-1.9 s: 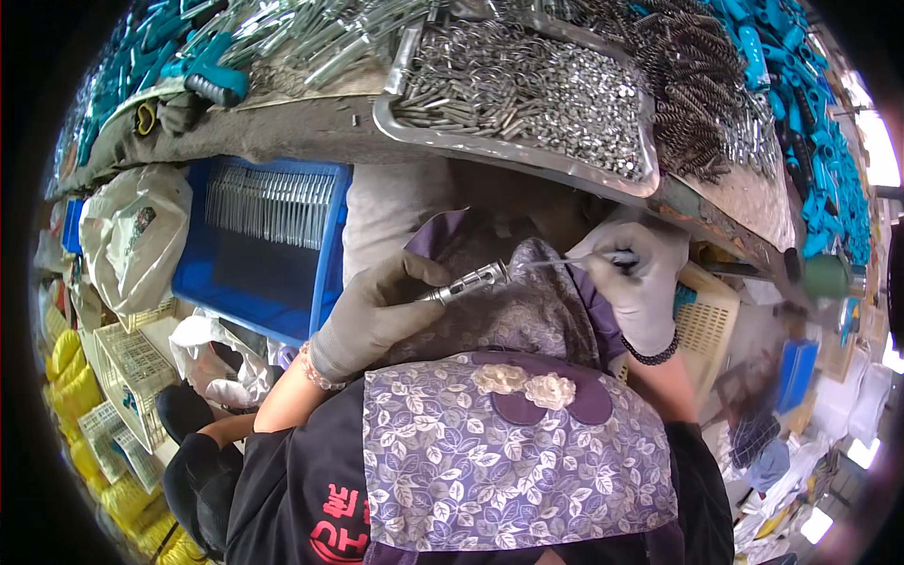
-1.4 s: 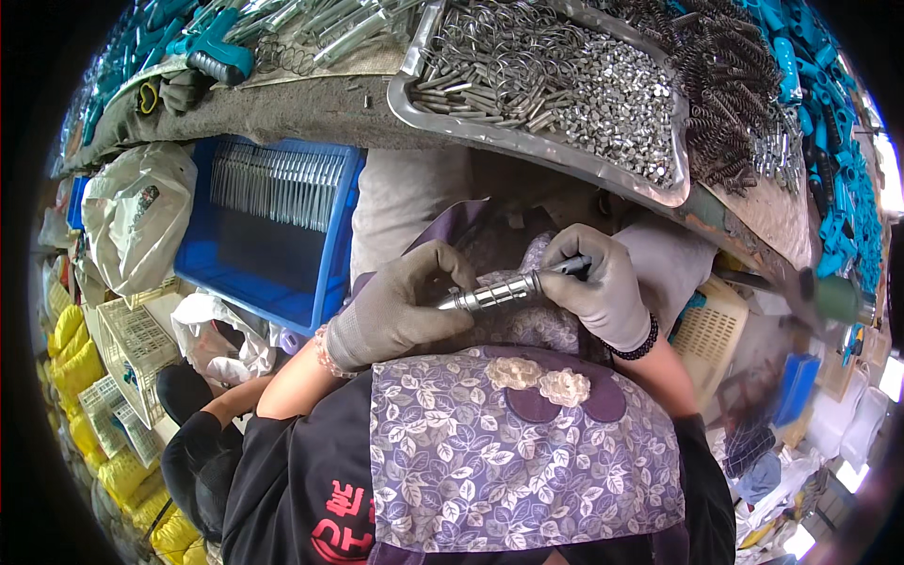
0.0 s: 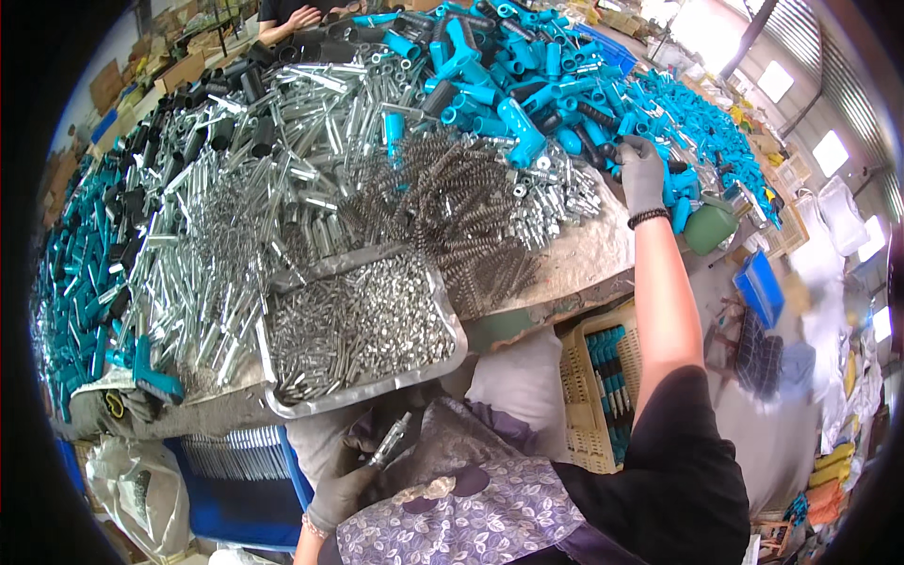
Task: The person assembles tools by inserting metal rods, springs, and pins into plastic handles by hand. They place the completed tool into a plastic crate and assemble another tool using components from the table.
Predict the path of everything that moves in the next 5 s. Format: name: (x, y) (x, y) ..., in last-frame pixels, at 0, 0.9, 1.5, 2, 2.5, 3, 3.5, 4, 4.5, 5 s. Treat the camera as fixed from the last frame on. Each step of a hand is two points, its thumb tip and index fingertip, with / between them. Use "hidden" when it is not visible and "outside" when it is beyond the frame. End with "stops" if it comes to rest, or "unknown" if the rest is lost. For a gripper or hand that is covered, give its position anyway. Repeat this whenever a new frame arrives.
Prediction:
silver metal barrel tube: (388, 444) (376, 440) (376, 457) (388, 482) hidden hidden hidden (374, 518) (381, 518) (380, 510)
thin metal plunger rod: (405, 420) (387, 414) (389, 433) hidden hidden hidden hidden hidden hidden hidden
teal plastic tube housing: hidden (578, 76) (472, 425) (422, 447) (405, 470) (386, 474) (385, 462) (378, 464) (382, 461) (389, 465)
small metal trigger pin: hidden hidden hidden hidden hidden hidden hidden (381, 461) (384, 463) (398, 469)
left hand: (377, 474)/(372, 455) (367, 475)/(359, 453) (359, 477)/(357, 470) (373, 497)/(367, 492) (378, 476)/(373, 457) (383, 485)/(398, 458) (379, 482)/(394, 459) (369, 476)/(381, 458) (375, 480)/(386, 459) (381, 500)/(386, 455)
right hand: (624, 141)/(620, 140) (577, 80)/(577, 63) (489, 437)/(471, 408) (435, 421)/(427, 422) (412, 456)/(410, 451) (378, 458)/(360, 449) (312, 362)/(310, 355) (396, 459)/(385, 455) (401, 471)/(394, 467) (404, 470)/(378, 444)

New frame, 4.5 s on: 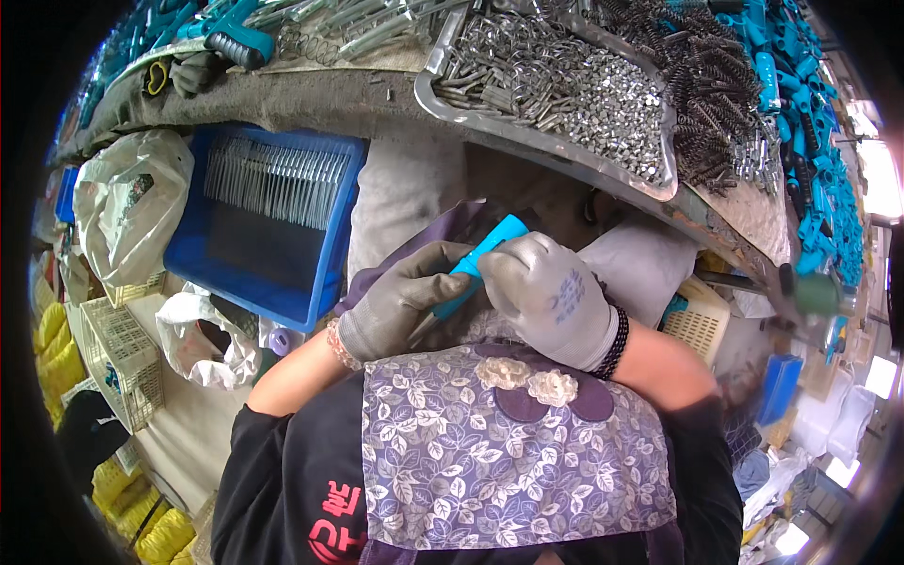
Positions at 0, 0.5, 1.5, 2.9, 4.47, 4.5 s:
silver metal barrel tube: (424, 329) (441, 319) (494, 287) (462, 289) (462, 234) (458, 238)
teal plastic tube housing: (479, 260) (497, 267) (557, 164) (501, 171) (430, 116) (423, 121)
small metal trigger pin: (482, 263) (505, 278) (542, 174) (520, 166) (429, 93) (425, 100)
left hand: (457, 277)/(476, 261) (467, 305)/(492, 254) (552, 217)/(537, 153) (476, 152)/(512, 179) (379, 106)/(454, 109) (383, 111)/(450, 112)
right hand: (494, 284)/(492, 274) (533, 282)/(532, 228) (576, 203)/(581, 192) (620, 139)/(611, 127) (440, 265)/(457, 252) (439, 267)/(460, 250)

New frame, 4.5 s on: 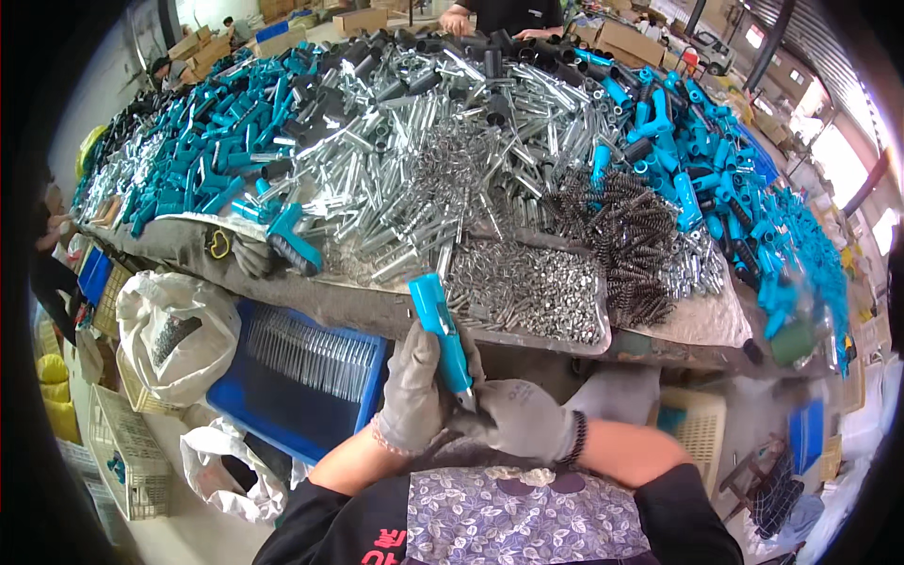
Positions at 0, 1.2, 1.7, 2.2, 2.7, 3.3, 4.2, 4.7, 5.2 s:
silver metal barrel tube: (468, 401) (442, 376) (442, 445) hidden hidden hidden hidden hidden hidden
teal plastic tube housing: (441, 332) (392, 302) (434, 377) (458, 385) (532, 376) (554, 404) (543, 422) (534, 397) (518, 384)
small metal trigger pin: (442, 323) (383, 297) hidden hidden hidden hidden hidden hidden hidden
black grip sleeve: hidden (471, 105) (505, 92) (527, 85) (652, 324) (663, 378) (593, 396) (577, 377) (565, 367)
dark coil spring: hidden hidden hidden hidden hidden hidden (650, 316) (649, 329) (570, 375)
left hand: (423, 334)/(456, 326) (355, 310)/(407, 288) (409, 380)/(456, 375) (436, 386)/(477, 394) (524, 376)/(530, 379) (557, 407)/(555, 404) (562, 407)/(557, 412) (549, 396)/(545, 389) (549, 404)/(538, 368)
right hand: (457, 420)/(469, 409) (433, 388)/(457, 382) (543, 118)/(534, 96) (525, 98)/(526, 81) (663, 293)/(604, 297) (605, 387)/(643, 344) (641, 309)/(646, 303) (636, 339)/(643, 320) (653, 260)/(665, 249)

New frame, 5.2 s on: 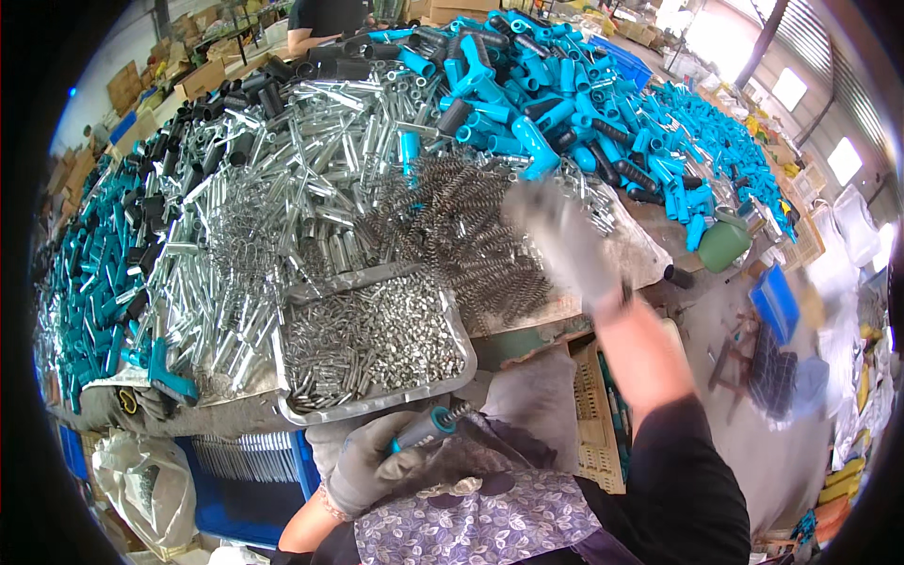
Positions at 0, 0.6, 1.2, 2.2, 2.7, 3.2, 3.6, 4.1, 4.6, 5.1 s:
silver metal barrel tube: hidden hidden hidden hidden hidden hidden hidden (384, 481) (397, 475) (408, 474)
teal plastic tube housing: (404, 441) (387, 467) (400, 495) (363, 492) (366, 481) (380, 498) (361, 497) (341, 496) (348, 488) (363, 485)
black grip sleeve: (425, 429) (406, 448) (426, 480) (381, 480) (378, 476) (392, 497) (347, 505) (298, 510) (308, 499) (319, 496)
dark coil spring: (459, 411) (424, 413) hidden hidden hidden hidden hidden hidden hidden hidden
teal pistol-grip handle: (534, 147) (494, 365) (487, 397) (430, 422) (431, 444) (444, 473) (392, 435) (230, 510) (264, 494) (263, 493)
left hand: (438, 456)/(426, 410) (396, 473)/(407, 440) (424, 507)/(430, 471) (423, 507)/(421, 465) (420, 497)/(420, 461) (429, 515)/(439, 472) (425, 506)/(426, 487) (389, 499)/(385, 472) (380, 489)/(390, 458) (401, 488)/(402, 462)
right hand: (521, 240)/(535, 220) (474, 397)/(484, 323) (503, 445)/(483, 403) (496, 410)/(484, 363) (462, 450)/(419, 404) (495, 489)/(463, 468) (516, 311)/(514, 262) (626, 235)/(619, 213) (432, 472)/(422, 451) (435, 471)/(429, 456)

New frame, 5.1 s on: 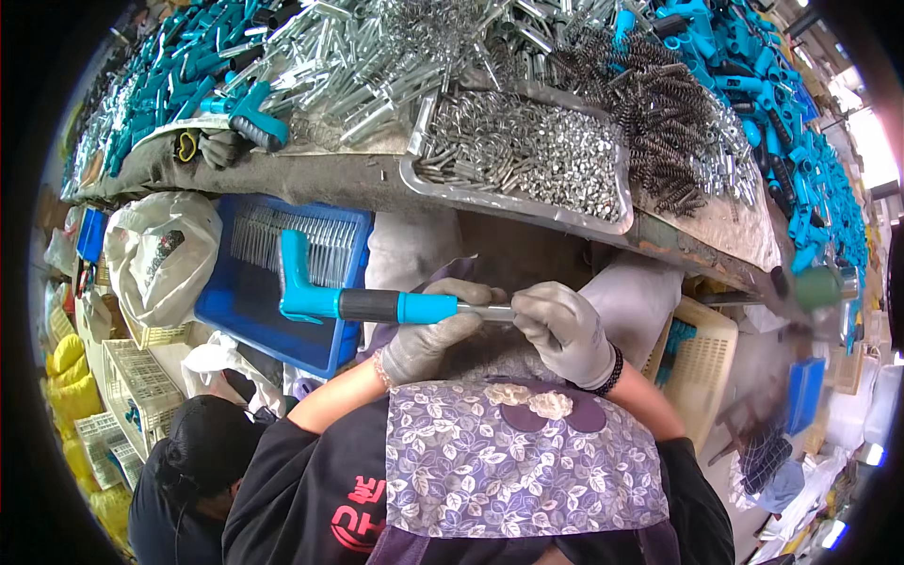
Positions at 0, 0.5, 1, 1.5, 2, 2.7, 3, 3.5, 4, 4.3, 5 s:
teal plastic tube housing: (427, 308) (417, 290) (419, 294) (415, 297) (418, 294) (416, 297) (414, 299) (413, 302) (420, 304) (421, 305) (440, 314)
black grip sleeve: (369, 305) (372, 285) (367, 290) (362, 295) (371, 289) (364, 292) (361, 299) (359, 300) (365, 301) (366, 302) (376, 308)
teal pistol-grip handle: (298, 285) (332, 270) (314, 275) (308, 281) (331, 275) (314, 278) (309, 286) (304, 288) (305, 285) (305, 287) (291, 283)
left hand: (472, 325)/(481, 298) (460, 298)/(479, 307) (464, 303)/(474, 285) (455, 303)/(475, 288) (456, 296)/(478, 300) (459, 303)/(477, 299) (463, 296)/(473, 305) (461, 311)/(469, 288) (468, 311)/(476, 289) (469, 312)/(475, 288) (500, 334)/(505, 311)
right hand: (516, 319)/(517, 300) (503, 318)/(504, 307) (515, 309)/(512, 297) (507, 317)/(501, 287) (511, 315)/(506, 301) (504, 318)/(508, 299) (510, 313)/(513, 298) (507, 326)/(513, 277) (524, 309)/(526, 267) (520, 320)/(525, 272) (534, 318)/(537, 316)

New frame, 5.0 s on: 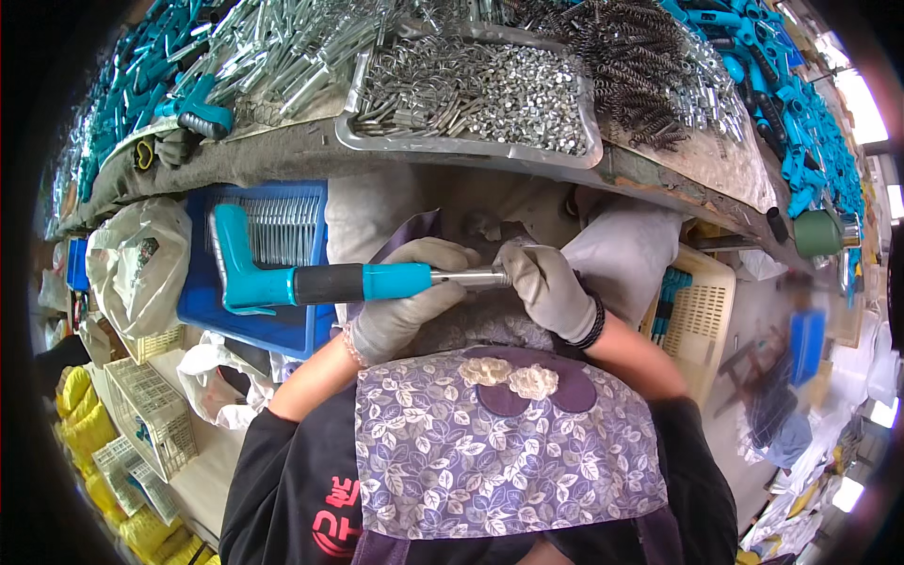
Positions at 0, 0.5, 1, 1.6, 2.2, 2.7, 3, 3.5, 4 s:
silver metal barrel tube: (463, 277) (524, 241) hidden hidden hidden (643, 295) (676, 332) (647, 338) hidden
teal plastic tube housing: (397, 281) (566, 254) hidden hidden hidden (678, 315) (668, 353) hidden hidden
black grip sleeve: (329, 284) (597, 267) hidden hidden hidden (701, 329) (661, 374) (643, 365) hidden
teal pistol-grip handle: (240, 271) hidden hidden hidden hidden (725, 348) (655, 402) (642, 388) hidden
threaded metal nozzle: (503, 275) hidden hidden hidden hidden (610, 283) (680, 317) (650, 327) hidden
left hand: (461, 295)/(465, 269) (485, 230)/(500, 213) (469, 223)/(475, 203) (459, 205)/(468, 182) (466, 237)/(481, 215) (598, 345)/(649, 273) (618, 284)/(619, 231) (509, 244)/(507, 205) (495, 288)/(511, 251)
right hand: (500, 273)/(507, 272) (576, 275)/(584, 232) (549, 243)/(547, 230) (484, 254)/(477, 240) (541, 241)/(539, 231) (710, 356)/(723, 347) (651, 397)/(649, 398) (627, 383)/(627, 380) (691, 215)/(698, 193)

